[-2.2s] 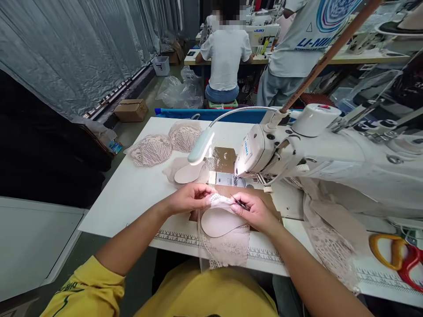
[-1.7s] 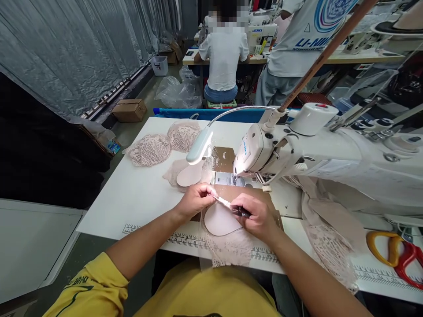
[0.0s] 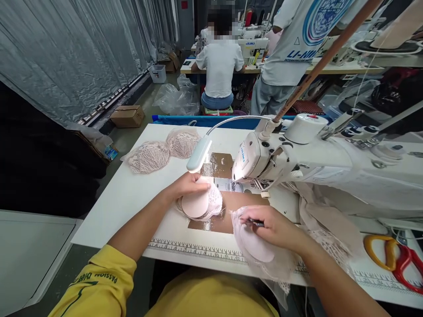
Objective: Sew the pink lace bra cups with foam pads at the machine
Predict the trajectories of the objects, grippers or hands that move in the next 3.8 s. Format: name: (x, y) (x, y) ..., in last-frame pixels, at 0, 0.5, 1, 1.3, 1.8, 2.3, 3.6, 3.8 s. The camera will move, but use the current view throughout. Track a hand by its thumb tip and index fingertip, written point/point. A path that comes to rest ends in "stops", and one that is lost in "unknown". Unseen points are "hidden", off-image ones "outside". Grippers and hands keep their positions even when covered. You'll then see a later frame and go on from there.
pink lace bra cup with foam pad: (200, 202) (203, 220) (206, 227) (207, 228) (207, 229) (208, 231) (197, 216) (200, 219)
small black thread snips: (255, 222) (233, 205) (232, 200) (229, 205) (229, 205) (227, 207) (226, 200) (226, 199)
left hand: (210, 187)/(204, 190) (210, 197)/(213, 193) (224, 207)/(219, 210) (226, 209)/(222, 213) (226, 211)/(220, 214) (224, 213)/(219, 214) (205, 198)/(203, 199) (216, 204)/(213, 207)
right hand: (250, 223)/(250, 230) (221, 206)/(224, 211) (230, 203)/(224, 198) (230, 208)/(223, 204) (228, 207)/(225, 207) (222, 208)/(219, 198) (231, 200)/(228, 199) (228, 202)/(222, 199)

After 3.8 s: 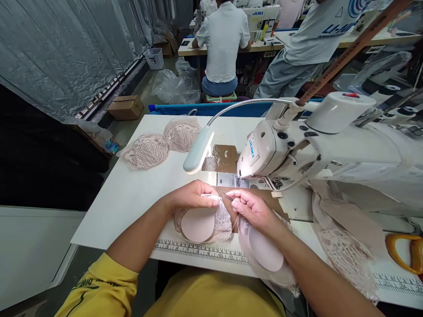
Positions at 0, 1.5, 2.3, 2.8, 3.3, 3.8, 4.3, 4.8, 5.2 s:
pink lace bra cup with foam pad: (264, 246) (266, 245) (265, 244) (265, 245) (270, 245) (259, 246) (254, 233) (235, 218) (234, 214)
pink lace bra cup with foam pad: (202, 221) (209, 227) (213, 225) (213, 226) (206, 204) (205, 168) stops
small black thread snips: (231, 197) hidden hidden hidden (290, 209) (287, 211) (256, 210) (245, 206) (244, 205)
left hand: (219, 205)/(217, 207) (229, 210)/(225, 211) (226, 205)/(219, 204) (228, 205)/(226, 207) (215, 188)/(214, 180) (232, 237)/(246, 237) (240, 224)/(244, 221) (232, 204)/(241, 191) (231, 202)/(236, 192)
right hand: (233, 202)/(227, 197) (227, 203)/(225, 195) (233, 201)/(228, 194) (231, 202)/(228, 203) (281, 208)/(288, 219) (276, 209)/(289, 223) (251, 210)/(263, 219) (246, 205)/(239, 195) (247, 204)/(239, 191)

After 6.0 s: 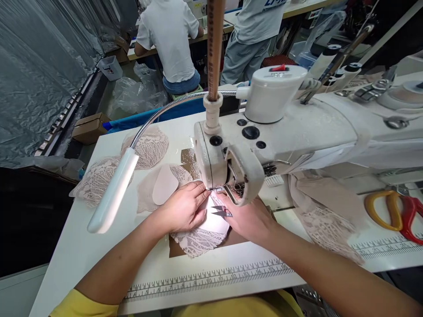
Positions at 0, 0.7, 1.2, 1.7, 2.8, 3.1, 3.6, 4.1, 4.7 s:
pink lace bra cup with foam pad: (205, 227) (201, 226) (197, 221) (195, 249) (94, 186) (98, 185) stops
small black thread snips: (222, 211) (222, 214) (221, 212) (222, 226) (295, 229) (322, 231) (375, 203) (408, 308) hidden
pink lace bra cup with foam pad: (329, 214) (329, 214) (329, 214) (329, 214) (329, 214) (329, 214) (338, 223) (339, 266) (91, 268)
left hand: (205, 209)/(205, 206) (207, 207)/(209, 202) (199, 200)/(208, 189) (193, 217)/(199, 200) (112, 197)/(106, 179) (127, 224)/(133, 206) (262, 293)/(268, 275) (338, 279)/(317, 266) (139, 289)/(152, 275)
right hand: (227, 208)/(217, 193) (228, 208)/(216, 200) (228, 208)/(214, 197) (217, 220)/(227, 228) unknown

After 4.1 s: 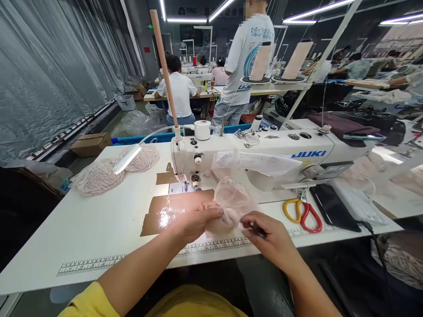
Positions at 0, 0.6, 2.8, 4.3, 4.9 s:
small black thread snips: (256, 230) hidden hidden (220, 201) (220, 201)
pink lace bra cup with foam pad: (229, 210) (93, 210) (94, 219) stops
pink lace bra cup with foam pad: hidden hidden (205, 220) (160, 238) (160, 235)
left hand: (224, 211)/(225, 217) (120, 224)/(128, 225) (129, 236)/(129, 205) (158, 239)/(158, 241) (116, 227)/(122, 238)

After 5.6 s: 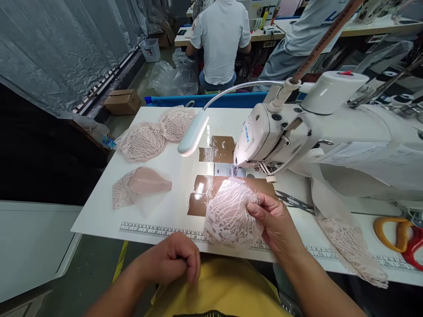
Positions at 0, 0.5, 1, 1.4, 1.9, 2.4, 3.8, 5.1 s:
pink lace bra cup with foam pad: (233, 214) (221, 230) (220, 234) (222, 236) (227, 237) (231, 238) (214, 184) (216, 172)
left hand: (203, 274)/(193, 287) (213, 235)/(223, 221) (217, 224)/(211, 234) (219, 219)/(215, 232) (226, 220)/(219, 223) (232, 220)/(227, 225) (238, 196)/(232, 201) (231, 175)/(234, 170)
right hand: (245, 205)/(250, 211) (222, 219)/(223, 227) (222, 222)/(230, 230) (224, 218)/(228, 229) (233, 220)/(228, 220) (242, 212)/(240, 226) (247, 193)/(237, 196) (251, 187)/(235, 178)

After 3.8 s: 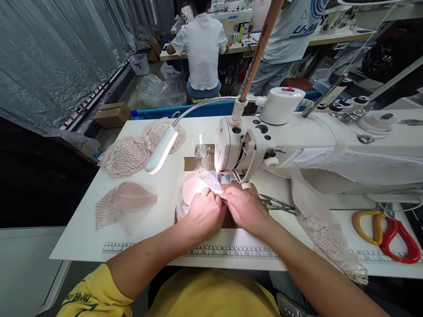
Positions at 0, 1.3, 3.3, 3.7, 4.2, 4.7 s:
pink lace bra cup with foam pad: (198, 194) (200, 182) (135, 203) stops
pink lace bra cup with foam pad: (326, 239) (326, 239) (303, 228) (198, 255) (214, 261) (211, 238)
left hand: (222, 204)/(217, 209) (214, 183)/(218, 178) (156, 227)/(151, 197) (187, 264)/(190, 262) outside/(208, 244) (184, 258)/(194, 243)
right hand: (230, 201)/(222, 204) (234, 194)/(220, 186) (285, 272)/(279, 259) (208, 272)/(208, 276) (200, 261)/(198, 248) (219, 236)/(226, 221)

